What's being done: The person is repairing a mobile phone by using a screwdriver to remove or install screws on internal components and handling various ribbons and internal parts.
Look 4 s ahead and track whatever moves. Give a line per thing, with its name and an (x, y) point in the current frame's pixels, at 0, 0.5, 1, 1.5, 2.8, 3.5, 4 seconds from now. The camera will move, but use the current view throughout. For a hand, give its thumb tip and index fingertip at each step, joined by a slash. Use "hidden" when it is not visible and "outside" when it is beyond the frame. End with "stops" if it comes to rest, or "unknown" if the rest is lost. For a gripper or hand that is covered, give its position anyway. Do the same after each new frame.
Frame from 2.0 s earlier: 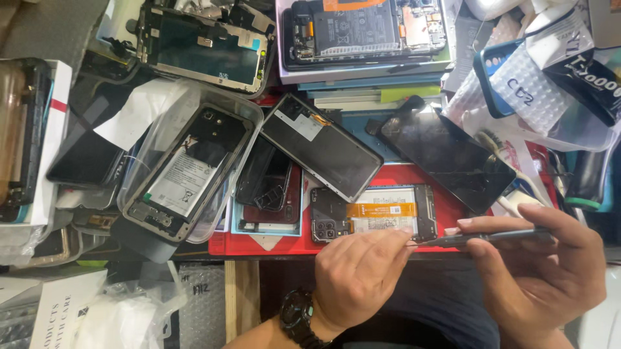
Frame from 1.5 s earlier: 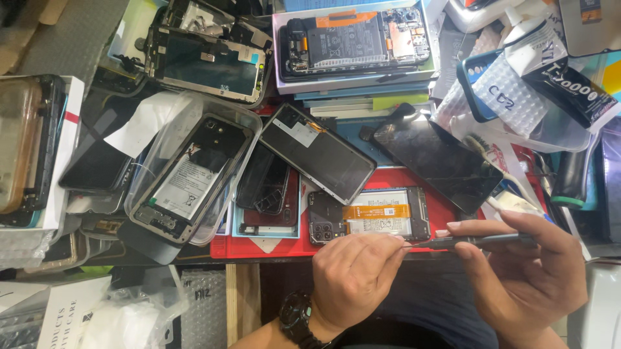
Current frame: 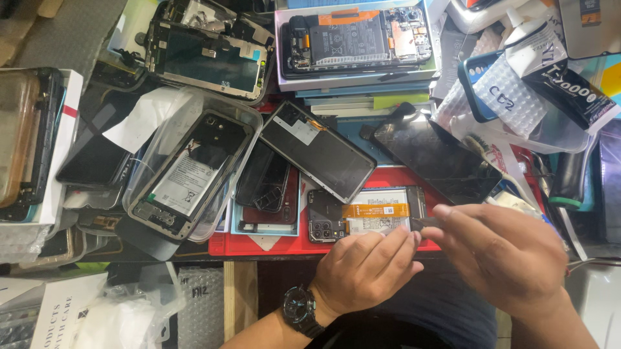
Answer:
slim dark precision screwdriver: hidden (438, 218) hidden hidden hidden (372, 132) hidden
left hand: (419, 260)/(414, 234) (417, 257)/(417, 230) (416, 259)/(411, 236) (414, 259)/(408, 236) (317, 255)/(322, 230) (325, 247)/(307, 205) (322, 243)/(309, 203)
right hand: (433, 229)/(443, 199) (434, 216)/(448, 184) (438, 219)/(445, 190) (440, 222)/(436, 198) (391, 173)/(373, 148) (385, 171)/(371, 147) (328, 198)/(333, 114)

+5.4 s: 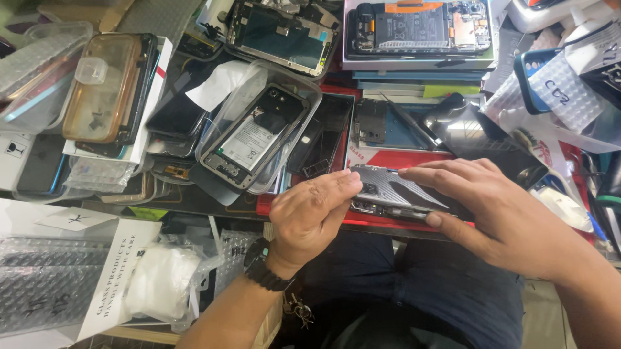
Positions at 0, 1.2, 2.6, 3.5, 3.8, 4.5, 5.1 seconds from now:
phone back cover with silver carbon-pattern outside and black inside: (403, 190) (402, 187) (416, 185) stops
left hand: (352, 189)/(355, 179) (375, 214)/(372, 215) (363, 223)/(371, 210) (367, 228)/(374, 210) (372, 229)/(374, 207) (373, 227)/(371, 208) (378, 226)/(375, 209)
right hand: (432, 221)/(410, 170) (418, 217)/(421, 158) (396, 231)/(390, 212) (398, 233)/(385, 212) (399, 235)/(386, 209) (401, 236)/(387, 210) (404, 239)/(388, 209)

